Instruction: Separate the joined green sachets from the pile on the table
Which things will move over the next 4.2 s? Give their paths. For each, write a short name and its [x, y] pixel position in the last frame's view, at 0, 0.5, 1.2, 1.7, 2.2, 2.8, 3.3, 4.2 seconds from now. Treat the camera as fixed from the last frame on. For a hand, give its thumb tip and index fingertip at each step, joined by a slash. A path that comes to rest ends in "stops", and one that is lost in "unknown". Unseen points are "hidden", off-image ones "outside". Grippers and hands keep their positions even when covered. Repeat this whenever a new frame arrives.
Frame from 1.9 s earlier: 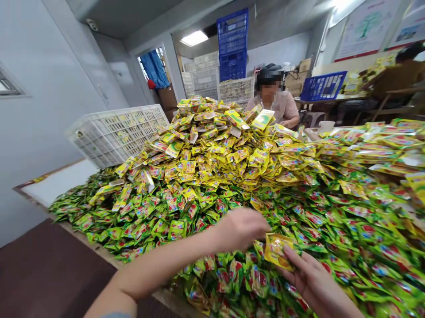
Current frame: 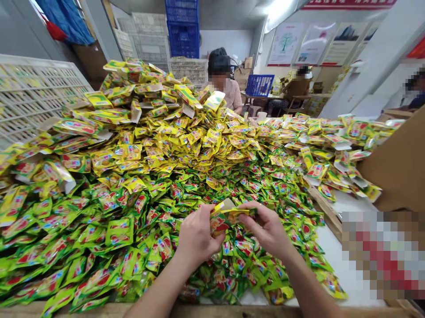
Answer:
green sachet: hidden hidden hidden hidden hidden [251, 177] [271, 184] [251, 211]
left hand: [219, 228]/[217, 211] [223, 233]/[223, 216] [233, 234]/[219, 210] [226, 226]/[215, 214] [216, 209]/[209, 199] [223, 213]/[222, 211] [220, 150]/[222, 138] [249, 212]/[235, 213]
right hand: [241, 214]/[236, 211] [234, 217]/[236, 216] [235, 214]/[228, 213] [236, 221]/[239, 198] [285, 150]/[285, 149] [246, 180]/[250, 179] [261, 186]/[260, 178] [250, 208]/[242, 209]

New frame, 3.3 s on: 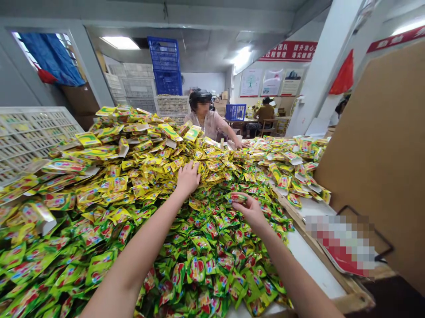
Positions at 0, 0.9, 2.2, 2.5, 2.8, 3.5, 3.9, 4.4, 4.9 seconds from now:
yellow-green carton: hidden hidden hidden [163, 194] [202, 223] [209, 240] [208, 242] [207, 236] [203, 229]
yellow sachet: hidden [216, 228] [218, 224] [229, 212] [220, 212] [221, 224] hidden hidden hidden
green sachet: [239, 199] [225, 225] hidden hidden hidden hidden hidden hidden hidden
left hand: [199, 174]/[200, 164] [221, 226]/[213, 229] unknown
right hand: [231, 202]/[232, 195] [222, 222]/[219, 225] [218, 223]/[220, 227] [226, 214]/[226, 214] [220, 214]/[217, 209] [217, 222]/[219, 227] [215, 234]/[211, 236] [212, 226]/[214, 226] [207, 229]/[207, 224]

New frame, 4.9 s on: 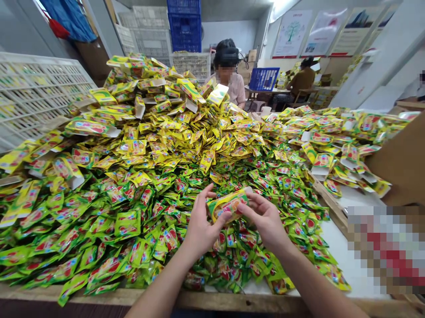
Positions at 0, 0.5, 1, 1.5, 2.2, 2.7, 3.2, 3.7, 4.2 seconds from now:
yellow-green carton: [91, 128] [91, 128] [91, 128] [91, 128] [91, 128] [92, 125] [105, 136] [226, 197] [225, 207]
yellow sachet: hidden hidden hidden hidden [233, 208] [236, 207] [240, 200] [256, 190] [240, 199]
green sachet: hidden hidden hidden [273, 174] [236, 221] hidden hidden hidden hidden
left hand: [230, 213]/[218, 192] [227, 214]/[219, 204] [221, 206]/[215, 192] [207, 164]/[207, 159] [228, 207]/[233, 200] [112, 136]/[102, 119] [114, 146]/[104, 129] [222, 207]/[219, 189] [225, 215]/[221, 194]
right hand: [235, 206]/[233, 200] [239, 211]/[243, 190] [278, 170]/[271, 164] [266, 182]/[267, 180] [240, 205]/[233, 210] [237, 206]/[240, 217] [240, 201]/[237, 204] [252, 194]/[252, 185] [238, 202]/[242, 197]

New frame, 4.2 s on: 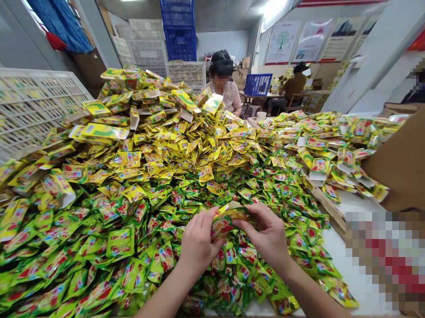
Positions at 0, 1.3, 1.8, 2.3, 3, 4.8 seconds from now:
yellow-green carton: [222, 223] [212, 227] [251, 203] hidden hidden hidden
green sachet: hidden hidden hidden [254, 183] [252, 204] hidden
left hand: [223, 229]/[218, 208] [220, 222]/[211, 213] [215, 220]/[204, 197] [211, 215]/[211, 208] [213, 187]/[219, 191] [106, 129]/[104, 119]
right hand: [236, 217]/[239, 210] [224, 226]/[217, 226] [252, 196]/[254, 191] [244, 179]/[246, 177] [251, 200]/[253, 203] [245, 212]/[241, 214]

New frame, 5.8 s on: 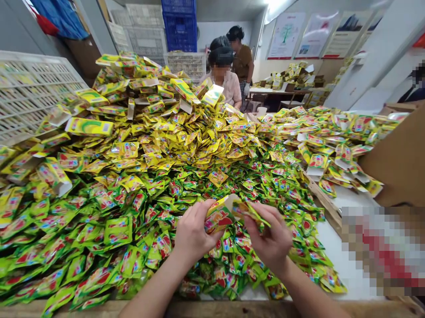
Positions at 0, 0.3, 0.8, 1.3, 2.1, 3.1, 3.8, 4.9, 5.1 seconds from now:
yellow-green carton: [220, 216] [224, 222] [227, 223] [226, 213] [363, 81] hidden hidden hidden hidden
yellow-green carton: hidden hidden hidden hidden hidden hidden hidden [235, 203] [220, 212]
yellow sachet: [256, 216] [240, 212] hidden hidden hidden hidden hidden hidden hidden
yellow sachet: hidden hidden hidden hidden hidden [236, 205] [240, 211] [238, 220] [250, 213]
left hand: [222, 222]/[214, 203] [224, 229]/[221, 207] [228, 230]/[223, 213] [226, 221]/[218, 207] [208, 207]/[204, 197] [230, 195]/[227, 191] [170, 136]/[170, 130] [230, 235]/[228, 216] [217, 217]/[220, 206]
right hand: [249, 217]/[249, 206] [238, 217]/[235, 209] [228, 225]/[224, 231] [235, 215]/[227, 219] [301, 142]/[290, 142] [249, 198]/[248, 196] [240, 211]/[238, 208] [239, 222]/[233, 212] [253, 216]/[246, 205]

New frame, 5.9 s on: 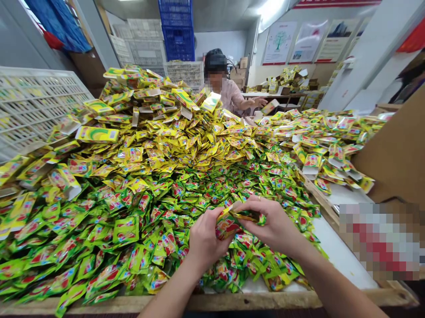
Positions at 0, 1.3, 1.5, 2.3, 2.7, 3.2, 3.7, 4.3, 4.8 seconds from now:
yellow-green carton: [227, 223] [227, 219] [262, 218] hidden hidden hidden hidden hidden hidden
yellow-green carton: hidden hidden hidden hidden hidden hidden hidden [187, 97] [237, 192]
yellow sachet: hidden hidden hidden hidden [190, 154] [230, 184] [253, 198] [254, 196] [266, 189]
green sachet: hidden hidden hidden [245, 177] [258, 179] [257, 194] hidden hidden hidden
left hand: [232, 227]/[223, 209] [223, 219]/[218, 213] [229, 223]/[225, 209] [224, 217]/[224, 214] [199, 160]/[193, 156] [229, 182]/[218, 188] [250, 200]/[243, 203] [193, 100]/[195, 102] [238, 195]/[231, 173]
right hand: [238, 219]/[231, 213] [236, 223]/[240, 203] [259, 217]/[255, 205] [237, 172]/[239, 169] [252, 180]/[255, 180] [254, 193]/[252, 192] [264, 191]/[248, 194] [254, 190]/[248, 192] [268, 187]/[263, 187]

